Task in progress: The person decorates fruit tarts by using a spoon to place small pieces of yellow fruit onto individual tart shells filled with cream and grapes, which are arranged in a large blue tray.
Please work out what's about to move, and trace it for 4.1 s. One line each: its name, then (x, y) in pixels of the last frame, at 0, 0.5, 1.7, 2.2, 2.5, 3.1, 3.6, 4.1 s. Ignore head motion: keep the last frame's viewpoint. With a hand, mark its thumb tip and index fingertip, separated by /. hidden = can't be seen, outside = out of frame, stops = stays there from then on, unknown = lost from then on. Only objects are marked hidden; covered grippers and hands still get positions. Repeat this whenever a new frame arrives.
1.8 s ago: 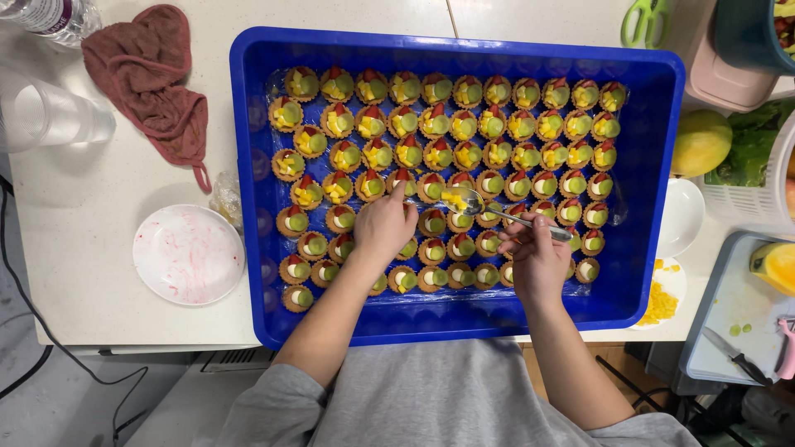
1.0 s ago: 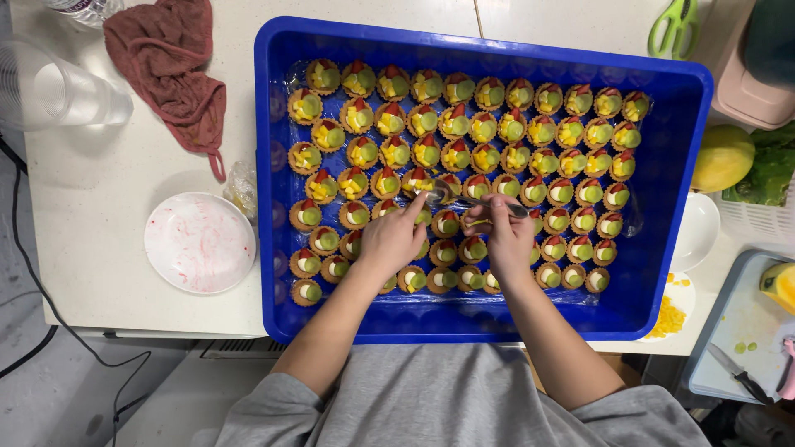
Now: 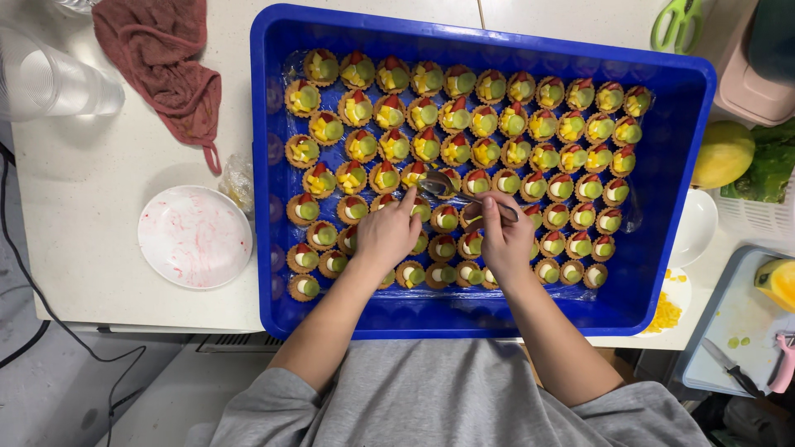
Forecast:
metal spoon: (463, 196) (463, 195) (496, 213) (656, 269) (720, 323) (678, 283) (706, 285) (697, 291)
left hand: (417, 216)/(412, 186) (413, 205)/(415, 173) (407, 204)/(402, 173) (417, 211)/(415, 182) (502, 275)/(506, 241) (589, 317)/(593, 288) (582, 316)/(585, 289) (610, 316)/(619, 295)
right hand: (488, 201)/(475, 196) (484, 201)/(473, 195) (528, 222)/(514, 217) (707, 298)/(684, 288) (763, 338)/(738, 329) (715, 273)/(692, 276) (755, 275)/(731, 280) (750, 290)/(725, 293)

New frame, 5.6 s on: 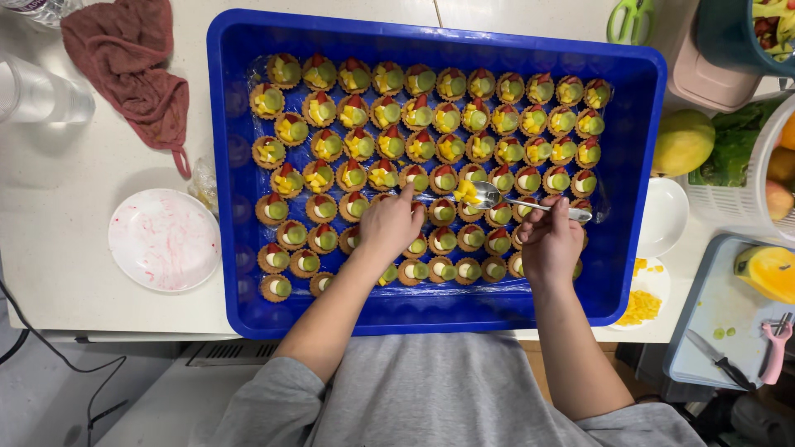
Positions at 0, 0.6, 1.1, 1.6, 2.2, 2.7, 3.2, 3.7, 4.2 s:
metal spoon: (519, 204) (476, 193) (472, 191) (473, 190) (479, 190) (482, 194) (489, 195) (529, 224) (538, 229)
left hand: (419, 207)/(408, 181) (412, 210)/(409, 187) (414, 216)/(408, 190) (413, 213)/(407, 187) (411, 204)/(405, 176) (408, 202)/(402, 176) (411, 198)/(404, 170) (406, 201)/(406, 187) (401, 190)/(392, 163)
right hand: (567, 199)/(547, 205) (512, 185)/(494, 192) (502, 184)/(485, 189) (499, 188)/(484, 192) (511, 186)/(495, 190) (515, 190)/(498, 194) (524, 193)/(506, 196) (569, 225)/(549, 226) (576, 230)/(556, 230)

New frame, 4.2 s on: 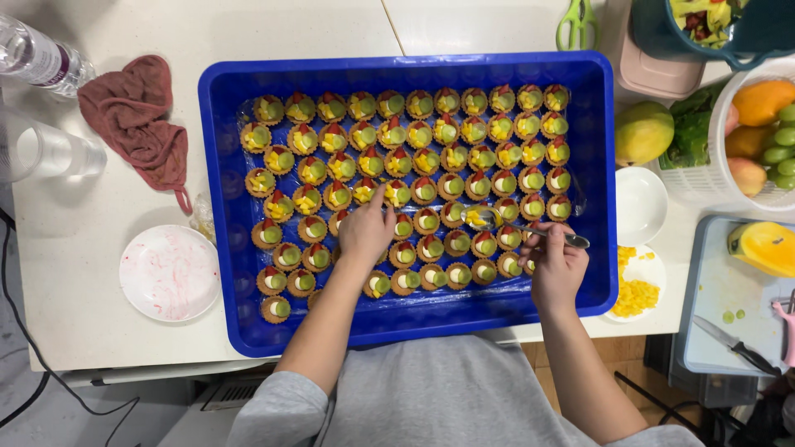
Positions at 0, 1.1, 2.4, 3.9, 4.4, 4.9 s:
metal spoon: (522, 228) (529, 250) (505, 203) (471, 202) stops
left hand: (389, 208)/(379, 184) (458, 242)/(458, 218) (428, 214)/(417, 190) (432, 230)/(431, 200) (427, 228)/(419, 202) (432, 228)/(430, 197)
right hand: (557, 224)/(539, 228) (575, 252)/(555, 253) (537, 203)/(522, 204) (500, 198)/(486, 201) (501, 196)/(488, 201) (495, 201)/(482, 204)

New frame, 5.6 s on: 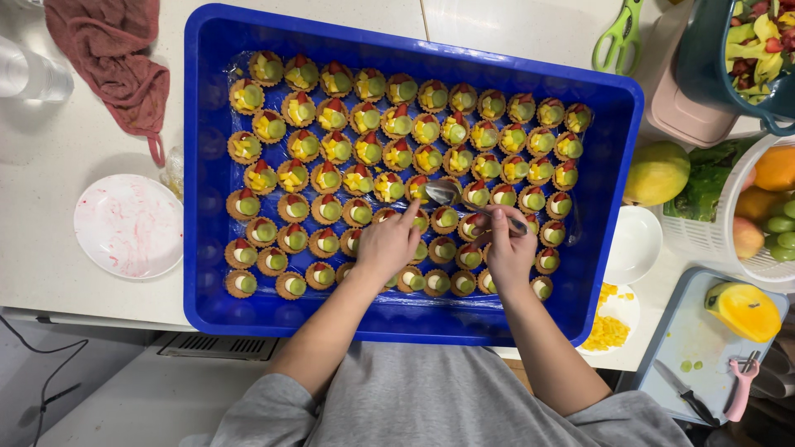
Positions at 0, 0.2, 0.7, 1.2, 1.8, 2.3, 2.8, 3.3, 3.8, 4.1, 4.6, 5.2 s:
metal spoon: (472, 207) (476, 215) (463, 216) (493, 228) (651, 320) (646, 310) (642, 300) (677, 335) (649, 310) (645, 313) (639, 309) (638, 307)
left hand: (415, 229)/(415, 200) (414, 224)/(411, 196) (415, 227)/(414, 203) (410, 223)/(407, 218) (442, 218)/(430, 185) (435, 187)/(425, 168) (438, 188)/(430, 171) (460, 217)/(454, 198) (574, 331)/(578, 310) (580, 309)/(580, 282) (539, 264)/(549, 250) (539, 261)/(537, 254)
right hand: (499, 212)/(486, 210) (503, 220)/(489, 219) (485, 223)/(475, 221) (520, 237)/(508, 234) (688, 347)/(672, 338) (682, 332)/(666, 323) (678, 322)/(662, 315) (717, 360)/(698, 350) (676, 319)/(659, 312) (677, 322)/(659, 315) (674, 318)/(654, 312) (672, 316)/(652, 311)

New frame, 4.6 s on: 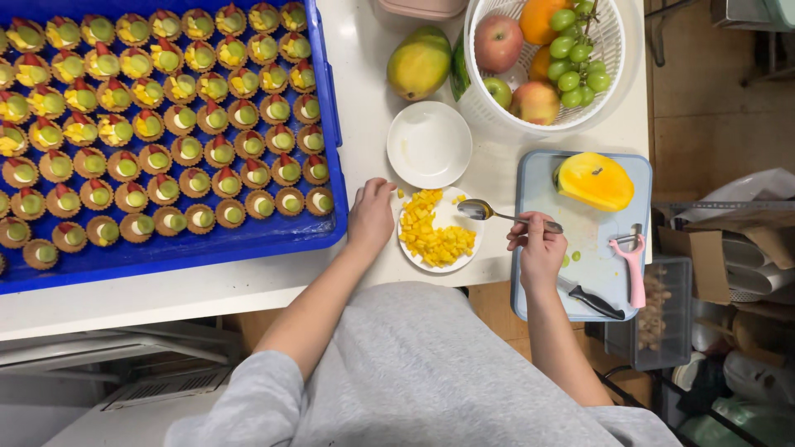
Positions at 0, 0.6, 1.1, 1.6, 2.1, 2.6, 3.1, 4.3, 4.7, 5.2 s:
metal spoon: (506, 217) (505, 216) (506, 218) (506, 204) (496, 203) (488, 219) (499, 211) (487, 201) (369, 161) (282, 140)
left hand: (387, 200)/(395, 184) (392, 198)/(391, 193) (417, 217)/(421, 203) (426, 207)/(420, 182) (438, 231)/(427, 198) (446, 234)/(447, 215) (440, 221)/(446, 213) (400, 225)/(401, 211) (243, 208)/(235, 188) (213, 165)/(210, 144)
right hand: (536, 215)/(522, 216) (535, 213)/(521, 216) (536, 214)/(521, 216) (532, 201)/(518, 202) (520, 199)/(507, 199) (508, 214)/(498, 218) (523, 207)/(511, 210) (529, 188)/(510, 197) (409, 147)/(393, 156) (309, 130)/(301, 138)

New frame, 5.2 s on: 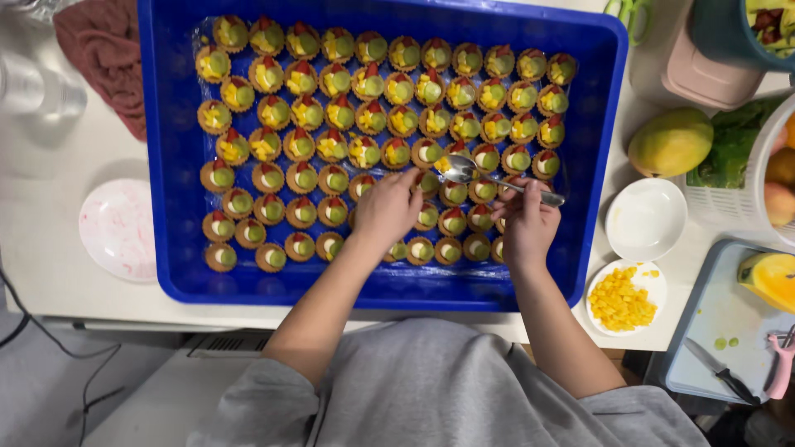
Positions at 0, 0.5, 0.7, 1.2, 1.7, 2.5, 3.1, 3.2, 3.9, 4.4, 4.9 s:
metal spoon: (497, 181) (477, 173) (473, 172) (473, 170) (478, 174) (480, 171) (725, 315) (710, 325) (672, 288) (648, 265) (544, 220)
left hand: (418, 189)/(413, 165) (424, 194)/(422, 162) (425, 192)/(422, 161) (426, 189)/(425, 154) (426, 190)/(428, 162) (426, 184)/(421, 160) (472, 239)/(481, 222) (496, 264)/(505, 249) (563, 305)/(572, 290) (599, 305)/(612, 278) (478, 255)/(492, 244)
right hand: (536, 182)/(516, 183) (500, 176)/(487, 175) (493, 179)/(482, 177) (489, 178)/(482, 176) (502, 181)/(492, 180) (504, 177)/(494, 175) outside/(761, 334) (771, 339)/(734, 332) (727, 282)/(698, 285) (709, 257)/(678, 267) (590, 199)/(569, 214)

